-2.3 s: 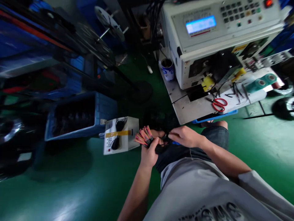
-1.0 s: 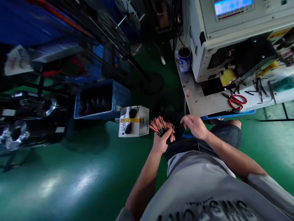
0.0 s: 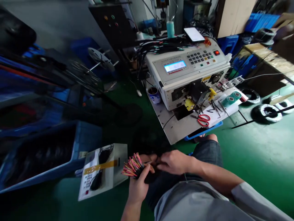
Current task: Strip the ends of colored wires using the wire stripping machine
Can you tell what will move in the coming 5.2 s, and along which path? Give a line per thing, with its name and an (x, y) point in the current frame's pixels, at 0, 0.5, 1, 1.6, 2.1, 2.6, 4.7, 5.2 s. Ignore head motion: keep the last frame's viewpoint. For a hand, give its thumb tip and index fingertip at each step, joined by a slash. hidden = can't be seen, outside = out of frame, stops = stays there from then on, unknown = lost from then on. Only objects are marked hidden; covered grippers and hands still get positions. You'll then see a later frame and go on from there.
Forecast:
black cable with stripped end: (169, 120) (170, 120) (172, 129) (149, 167) hidden hidden hidden hidden
right hand: (158, 164)/(160, 165) (176, 113)/(175, 112) (174, 118)/(170, 126) (156, 177)/(160, 180) unknown

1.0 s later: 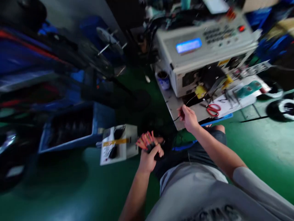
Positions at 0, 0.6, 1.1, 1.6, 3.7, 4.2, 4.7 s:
black cable with stripped end: (180, 115) (157, 147) hidden hidden hidden hidden hidden
black cable with stripped end: hidden hidden hidden hidden (177, 107) (178, 107) (164, 124)
right hand: (183, 104)/(178, 112) (162, 156)/(166, 159) unknown

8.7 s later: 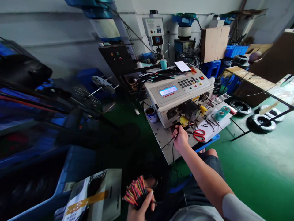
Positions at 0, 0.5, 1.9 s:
pair of black cables with stripped ends: (171, 144) hidden (150, 184)

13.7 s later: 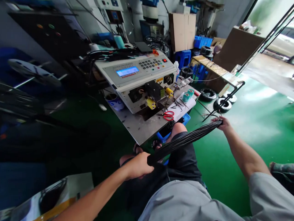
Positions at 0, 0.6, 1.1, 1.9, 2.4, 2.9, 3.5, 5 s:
bundle of black cables with colored ends: (185, 140) (177, 148) (179, 147) (177, 139) (177, 142) (177, 140) (179, 142) (178, 144)
teal film roll: (186, 97) (186, 97) (182, 113) (174, 157) (168, 161) (168, 159) (170, 162) (166, 158)
left hand: (151, 172)/(152, 168) (158, 166)/(159, 167) (160, 168)/(161, 165) (166, 154)/(161, 154) (163, 159)/(160, 158) (166, 158)/(162, 155) (161, 156)/(159, 156) (159, 157)/(159, 148)

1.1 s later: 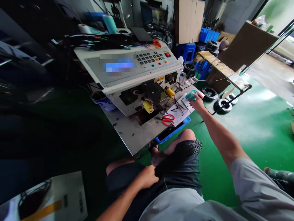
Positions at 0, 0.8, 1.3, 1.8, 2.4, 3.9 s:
bundle of black cables with colored ends: (178, 157) (177, 151) stops
teal film roll: (185, 119) (173, 175) (166, 179) (166, 175) (169, 181) (163, 174)
left hand: (155, 181)/(158, 178) (164, 171)/(158, 169) (161, 176)/(157, 174) (164, 175)/(159, 170) (157, 170)/(156, 168) (155, 169)/(156, 157)

